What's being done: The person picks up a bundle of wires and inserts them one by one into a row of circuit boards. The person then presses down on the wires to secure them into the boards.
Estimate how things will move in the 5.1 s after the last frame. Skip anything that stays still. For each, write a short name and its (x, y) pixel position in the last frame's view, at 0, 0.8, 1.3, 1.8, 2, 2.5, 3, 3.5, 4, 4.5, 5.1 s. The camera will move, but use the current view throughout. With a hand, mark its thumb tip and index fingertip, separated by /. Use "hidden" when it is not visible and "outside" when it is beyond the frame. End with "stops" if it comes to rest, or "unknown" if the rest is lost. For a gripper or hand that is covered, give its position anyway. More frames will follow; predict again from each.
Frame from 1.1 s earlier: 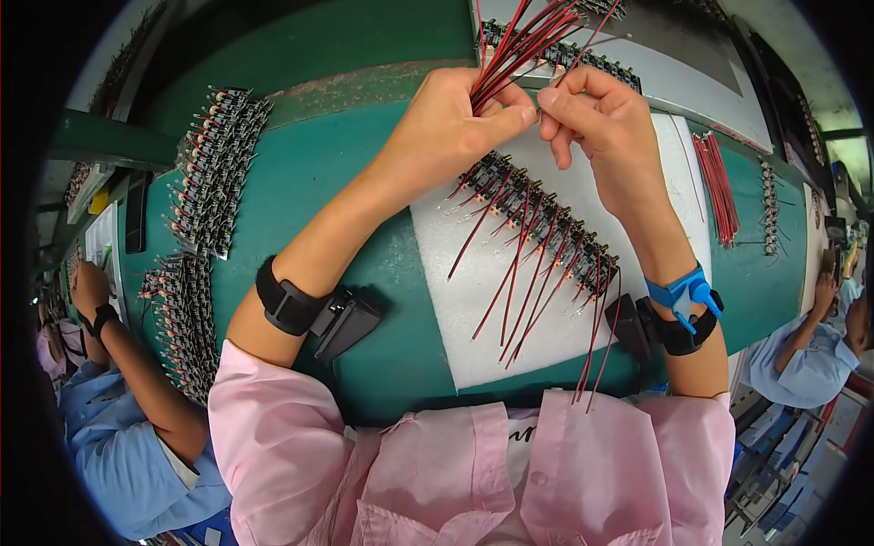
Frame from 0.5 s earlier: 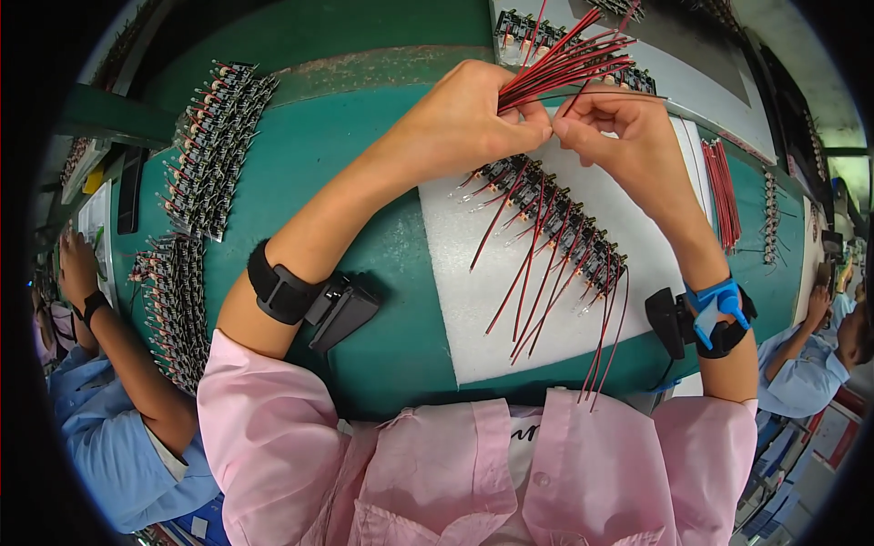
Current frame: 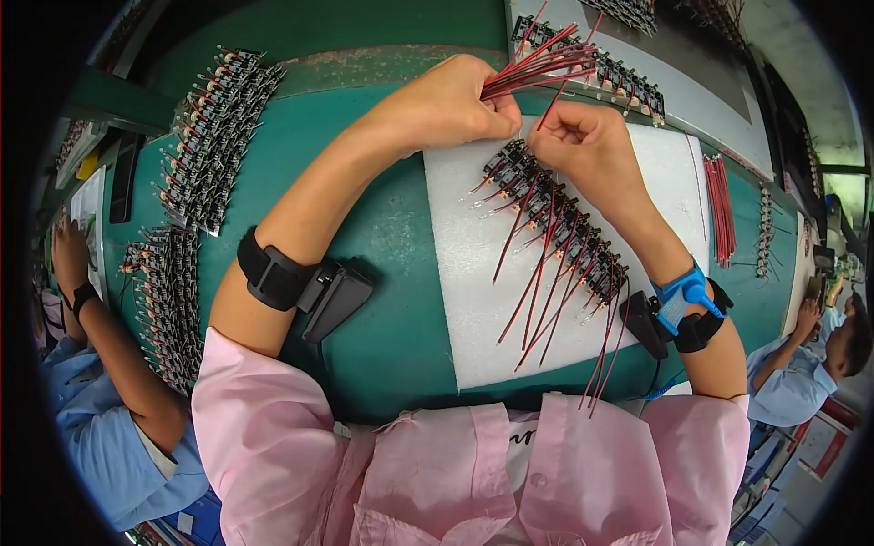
bundle of red and black wires: (530, 70) (439, 37) (482, 232) (477, 275) (475, 274) (445, 199) (502, 85) (531, 109) (537, 107) (550, 117) (536, 91)
single red and black wire: (568, 74) (552, 75) (568, 87) (568, 83) (567, 82) (575, 93) (590, 80) (588, 62) (592, 62) (594, 58) (584, 63)
left hand: (514, 133)/(502, 129) (482, 15)/(446, 79) (447, 208)/(446, 199) (412, 251)/(417, 246) (409, 250)/(412, 245) (405, 214)/(389, 213) (502, 141)/(459, 154) (511, 147)/(486, 142) (519, 142)/(499, 137) (534, 139)/(522, 124) (545, 119)/(528, 102)
right hand: (534, 139)/(546, 147) (521, 149)/(531, 157) (533, 157)/(547, 167) unknown

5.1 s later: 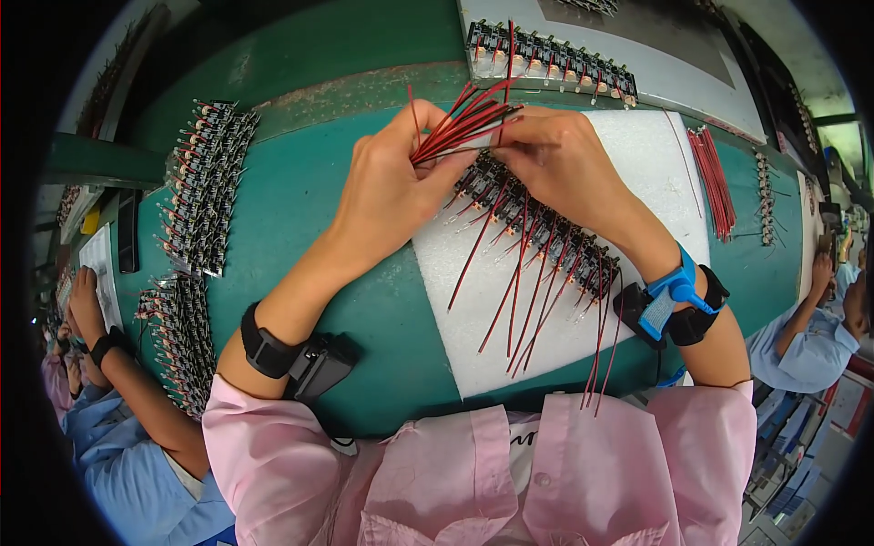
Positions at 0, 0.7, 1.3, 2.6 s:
bundle of red and black wires: (456, 131) (455, 226) (457, 237) (286, 80)
single red and black wire: (508, 85) (510, 70) (500, 69) (491, 128)
left hand: (470, 157)/(450, 144) (419, 195)/(441, 186) (413, 206)/(439, 197) (332, 107)/(332, 153)
right hand: (509, 155)/(495, 137) (509, 149)/(512, 140) (507, 143)/(513, 135) (483, 171)/(479, 162)

